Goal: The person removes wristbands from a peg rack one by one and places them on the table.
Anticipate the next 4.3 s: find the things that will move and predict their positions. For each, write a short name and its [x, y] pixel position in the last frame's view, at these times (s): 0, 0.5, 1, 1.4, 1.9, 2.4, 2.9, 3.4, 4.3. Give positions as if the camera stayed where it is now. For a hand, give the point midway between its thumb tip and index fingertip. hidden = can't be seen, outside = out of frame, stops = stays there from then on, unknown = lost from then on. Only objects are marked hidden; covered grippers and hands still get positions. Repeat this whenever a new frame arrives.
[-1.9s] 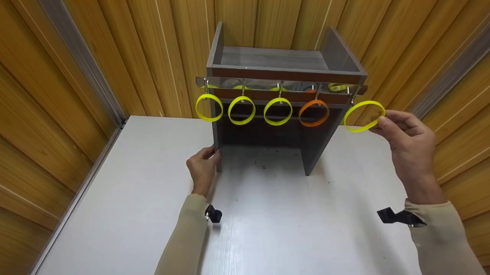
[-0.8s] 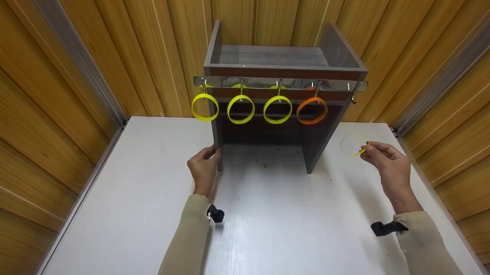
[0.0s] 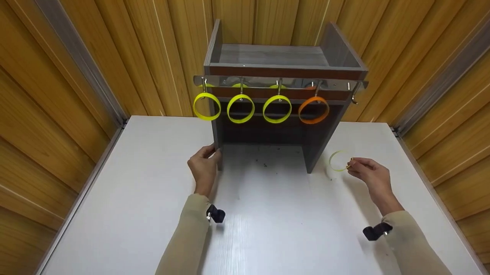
yellow wristband: [341, 161] [339, 164] [338, 167] [333, 171] [329, 172] stops
right hand: [355, 164] [354, 167] [353, 170] [349, 173] [345, 173] [345, 178] [352, 167] [353, 150] [344, 132]

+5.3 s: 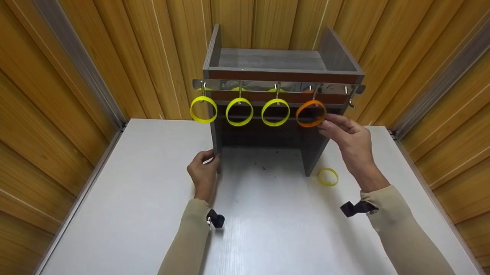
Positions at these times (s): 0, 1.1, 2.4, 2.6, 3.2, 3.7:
orange wristband: [311, 114] [312, 114] [334, 124] [337, 127] [351, 137] [357, 145]
right hand: [328, 124] [332, 118] [353, 128] [356, 132] [369, 143] [374, 151]

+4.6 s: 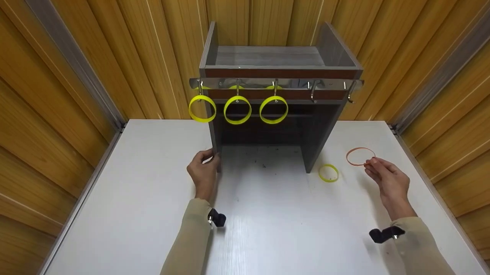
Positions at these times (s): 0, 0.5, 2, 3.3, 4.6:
orange wristband: [361, 157] [359, 164] [350, 173] stops
right hand: [376, 161] [374, 169] [363, 178] [361, 149] [320, 128]

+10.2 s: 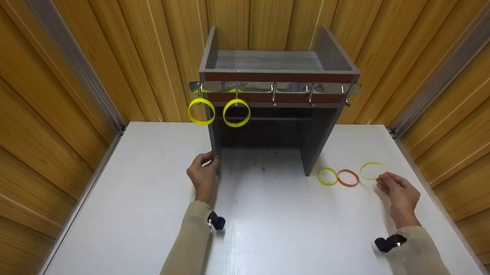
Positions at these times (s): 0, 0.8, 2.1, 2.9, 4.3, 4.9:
right hand: [388, 176] [383, 185] [365, 155] [327, 143] [272, 128] [255, 122]

